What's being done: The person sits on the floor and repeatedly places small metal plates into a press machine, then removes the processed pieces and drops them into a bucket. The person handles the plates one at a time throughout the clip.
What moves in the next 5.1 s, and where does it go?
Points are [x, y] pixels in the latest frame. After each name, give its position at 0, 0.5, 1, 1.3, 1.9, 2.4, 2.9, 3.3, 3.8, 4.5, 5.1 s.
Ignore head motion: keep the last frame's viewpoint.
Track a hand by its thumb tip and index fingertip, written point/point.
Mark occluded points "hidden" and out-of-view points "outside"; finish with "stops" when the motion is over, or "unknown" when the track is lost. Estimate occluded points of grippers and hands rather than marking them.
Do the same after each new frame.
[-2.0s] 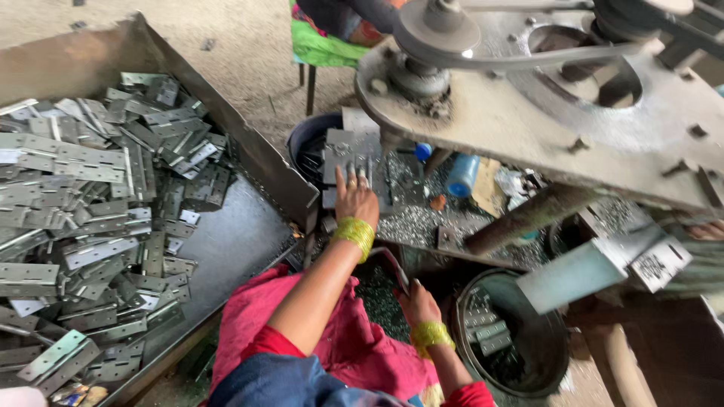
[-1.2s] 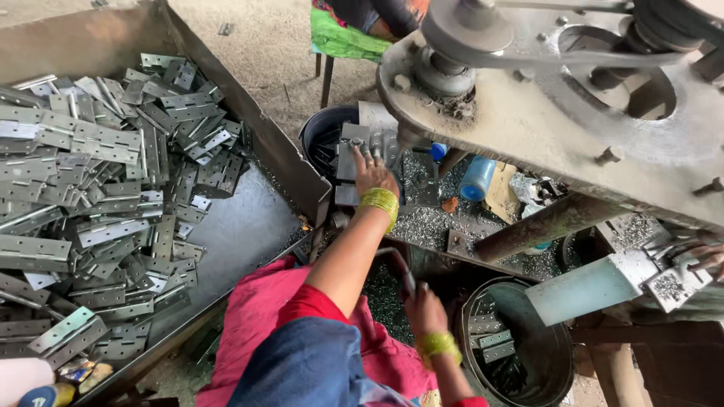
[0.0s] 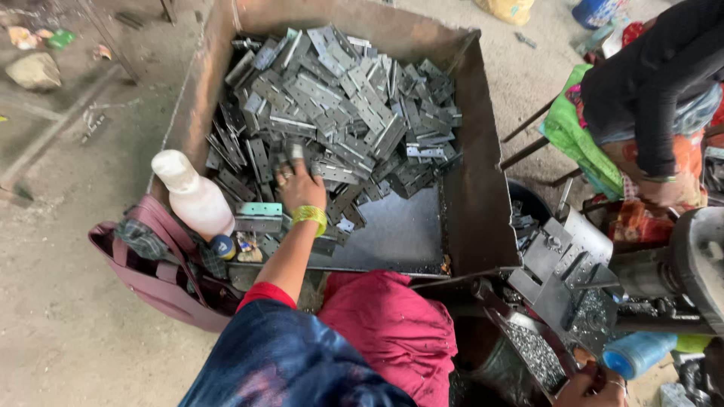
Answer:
curved metal machine lever: [541, 330] [546, 340] [550, 348] [550, 349] [550, 344] [568, 378] [568, 378] [544, 366] [529, 350] [514, 368] [498, 376]
stack of steel hinges: hidden hidden hidden hidden [403, 239] [431, 298] [475, 314] [541, 299] [545, 277] [545, 274] [556, 261]
left hand: [316, 174]/[292, 150] [391, 244]/[390, 235] [369, 228]/[372, 216] [375, 232]/[375, 229] [406, 244]/[406, 241] [425, 300]/[434, 282] [469, 320]/[485, 312] [539, 340]/[547, 326] [539, 307]/[530, 297] [530, 306]/[531, 292] [541, 292]/[534, 288]
right hand: [591, 371]/[596, 367] [590, 377]/[595, 382] [590, 381]/[594, 393] [589, 379]/[590, 386] [579, 371]/[583, 379] [432, 330]/[435, 312] [483, 353]/[512, 342] [554, 396]/[553, 395] [521, 384]/[540, 374] [505, 387]/[516, 397] [492, 393]/[500, 403]

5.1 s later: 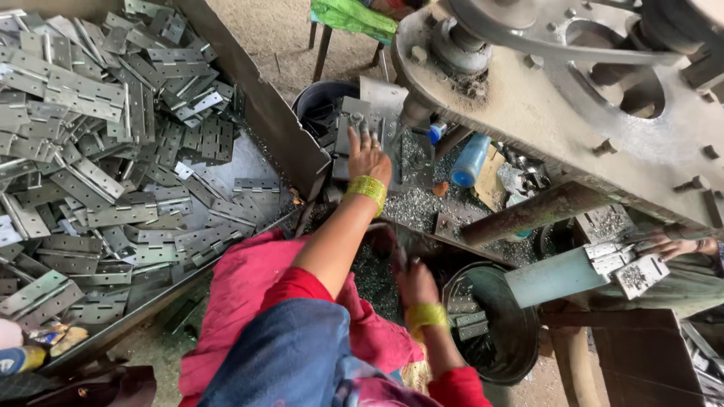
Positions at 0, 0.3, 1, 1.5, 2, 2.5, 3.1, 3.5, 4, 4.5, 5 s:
curved metal machine lever: [395, 246] [400, 229] [395, 219] [405, 223] [398, 216] [394, 248] [401, 235] [398, 240] [395, 251] [398, 205] [396, 207]
stack of steel hinges: [372, 132] [373, 128] [368, 162] [402, 135] [370, 163] [370, 151] [374, 129] [373, 124] [368, 130] hidden hidden
stack of steel hinges: hidden hidden hidden hidden hidden hidden hidden hidden hidden [154, 231] [205, 235]
left hand: [377, 165]/[373, 164] [377, 155]/[381, 134] [374, 185]/[372, 169] [409, 165]/[402, 163] [376, 190]/[371, 184] [386, 179]/[374, 161] [379, 157]/[371, 159] [377, 169]/[375, 155] [374, 157]/[376, 135] [181, 239]/[180, 229] [214, 240]/[204, 232]
right hand: [396, 262]/[408, 263] [404, 252]/[419, 251] [412, 234]/[430, 217] [416, 217]/[429, 207] [407, 225]/[417, 213] [393, 261]/[406, 260] [403, 256]/[417, 254] [398, 260]/[412, 256] [394, 271]/[406, 269] [413, 226]/[428, 220] [411, 223]/[429, 220]

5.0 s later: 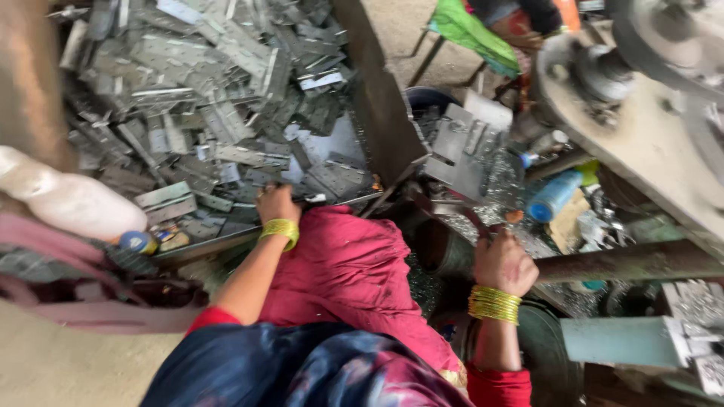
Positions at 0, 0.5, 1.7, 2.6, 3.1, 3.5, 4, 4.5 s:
curved metal machine lever: [472, 217] [476, 230] [459, 252] [462, 253] [449, 267] [449, 262] [463, 230] [477, 240]
stack of steel hinges: [290, 193] [480, 175] [464, 162] [475, 143] [469, 147] [472, 136] [447, 182] [483, 167]
left hand: [295, 199]/[290, 191] [479, 192]/[474, 191] [467, 196]/[455, 198] [470, 173]/[462, 171] [469, 179]/[466, 166] [473, 166]/[467, 156] [449, 203]/[454, 185] [495, 183]/[493, 170]
right hand: [482, 237]/[501, 239] [478, 243]/[488, 242] [456, 270]/[467, 272] [459, 272]/[465, 274] [443, 276]/[452, 283] [445, 276]/[457, 284] [480, 250]/[501, 242] [491, 233]/[500, 233]

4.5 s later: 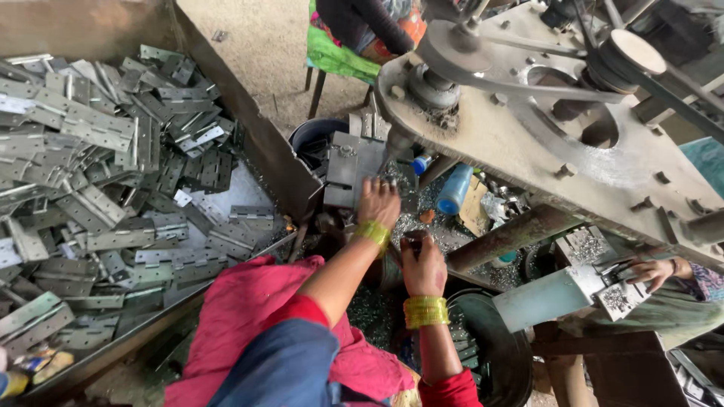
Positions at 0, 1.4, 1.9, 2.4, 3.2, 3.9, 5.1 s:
curved metal machine lever: [395, 251] [381, 283] [381, 280] [383, 285] [375, 225] [379, 226] [388, 248]
stack of steel hinges: [384, 181] [363, 172] [359, 165] [365, 155] hidden hidden hidden
stack of steel hinges: hidden hidden hidden hidden [206, 217] [188, 246] [366, 176]
left hand: [398, 193]/[393, 182] [367, 201]/[358, 204] [365, 192]/[366, 170] [375, 187]/[366, 179] [223, 227]/[227, 212] [206, 254]/[211, 257] [373, 209]/[366, 211]
right hand: [404, 241]/[413, 239] [379, 296]/[389, 295] [379, 297]/[391, 298] [379, 297]/[393, 295] [401, 232]/[413, 224] [396, 234]/[417, 213] [387, 269]/[402, 259]

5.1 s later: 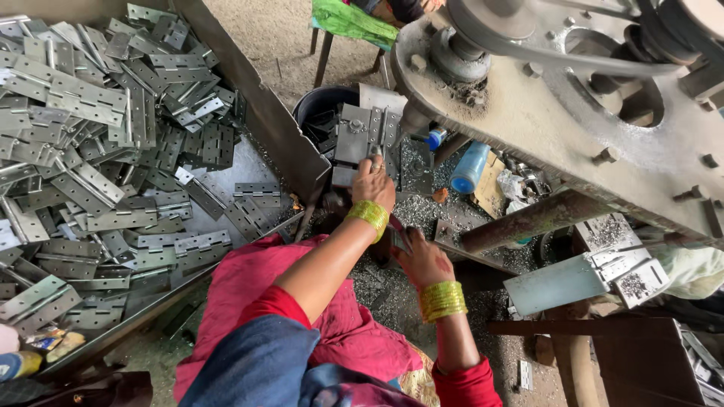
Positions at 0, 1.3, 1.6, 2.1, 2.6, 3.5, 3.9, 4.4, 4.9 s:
curved metal machine lever: [398, 230] [395, 255] [394, 254] [392, 263] [392, 224] [399, 224] [392, 255] [393, 254] [397, 244]
stack of steel hinges: [377, 153] [376, 146] [376, 137] [374, 130] [366, 183] [377, 161] [375, 161] [376, 158] [378, 139]
left hand: [384, 187]/[376, 189] [381, 180]/[374, 185] [382, 167]/[376, 172] [382, 160]/[377, 152] [372, 204]/[372, 188] [388, 183]/[380, 184] [382, 189]/[376, 195] [383, 189]/[376, 189] [384, 172]/[377, 176]
right hand: [396, 251]/[413, 241] [389, 274]/[402, 277] [397, 269]/[406, 268] [391, 278]/[399, 279] [412, 235]/[425, 225] [407, 232]/[417, 220] [393, 274]/[406, 274] [393, 272]/[406, 272] [400, 263]/[413, 265]

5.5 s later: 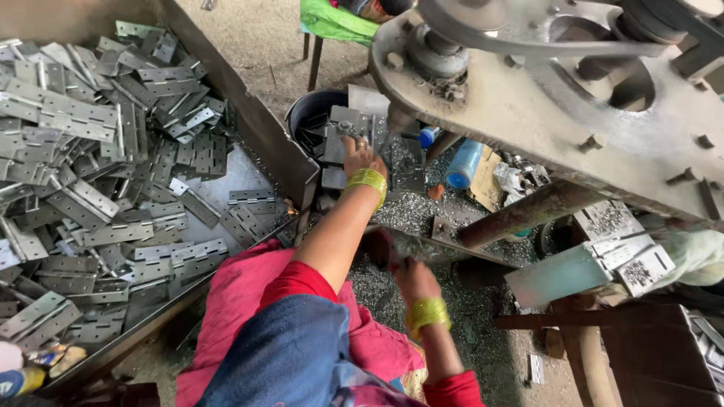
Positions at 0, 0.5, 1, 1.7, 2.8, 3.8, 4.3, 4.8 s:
curved metal machine lever: [390, 249] [392, 235] [391, 201] [388, 216] [393, 259] [395, 252] [397, 256] [395, 226]
stack of steel hinges: hidden hidden [189, 227] [290, 220] [366, 158] [364, 138] [367, 131] [398, 146]
left hand: [378, 166]/[369, 159] [337, 248]/[346, 234] [207, 237]/[216, 224] [290, 221]/[283, 212] [377, 191]/[371, 191] [370, 167]/[369, 158] [379, 163]/[375, 151] [404, 171]/[410, 161]
right hand: [394, 263]/[406, 266] [400, 263]/[415, 267] [417, 205]/[429, 205] [408, 237]/[415, 232] [390, 277]/[401, 277] [396, 273]/[409, 275] [391, 272]/[407, 272] [410, 223]/[440, 207]

